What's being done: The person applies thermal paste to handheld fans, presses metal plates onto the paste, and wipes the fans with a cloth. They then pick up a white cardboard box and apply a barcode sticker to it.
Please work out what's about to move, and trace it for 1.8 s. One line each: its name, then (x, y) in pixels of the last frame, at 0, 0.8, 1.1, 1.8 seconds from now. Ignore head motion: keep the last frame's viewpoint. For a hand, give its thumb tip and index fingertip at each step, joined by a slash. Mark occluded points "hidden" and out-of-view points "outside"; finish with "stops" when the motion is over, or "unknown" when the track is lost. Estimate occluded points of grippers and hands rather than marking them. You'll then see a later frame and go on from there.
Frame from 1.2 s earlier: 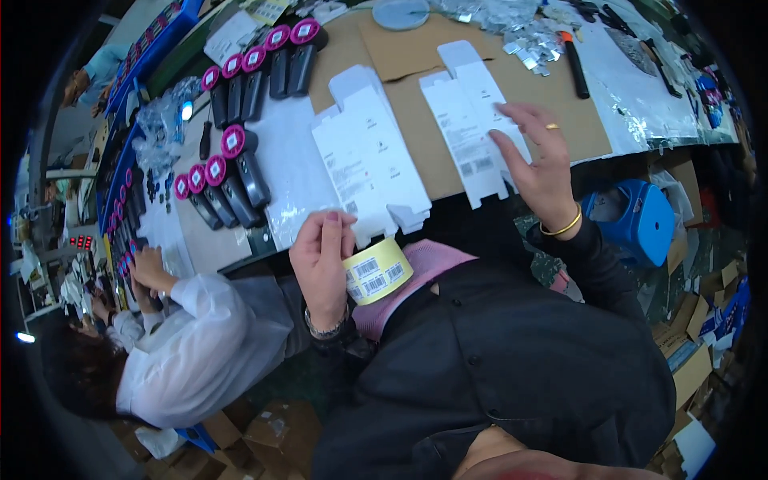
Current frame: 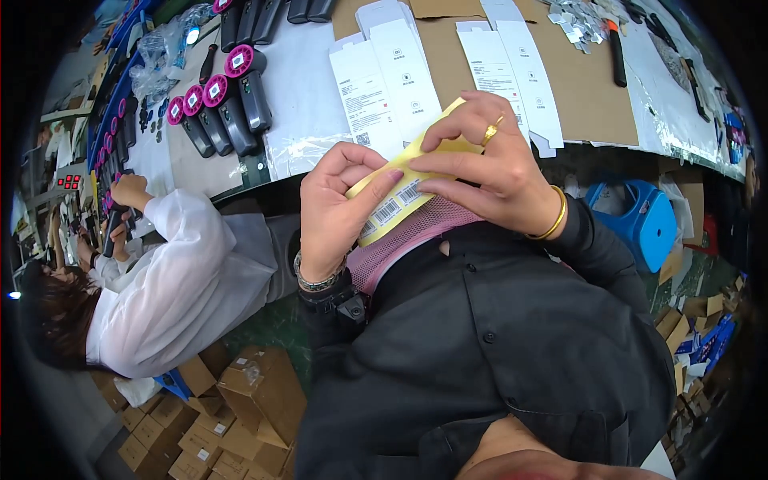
yellow strip of barcode labels: (408, 180) (399, 166) (380, 238) (392, 204)
small barcode sticker: (412, 192) (401, 194) (432, 106) (414, 103)
left hand: (394, 174)/(384, 158) (378, 158)/(379, 142) (353, 204)/(348, 212) (376, 175)/(362, 149)
right hand: (436, 178)/(420, 157) (433, 196)/(422, 184) (455, 112)/(453, 102) (427, 109)/(427, 99)

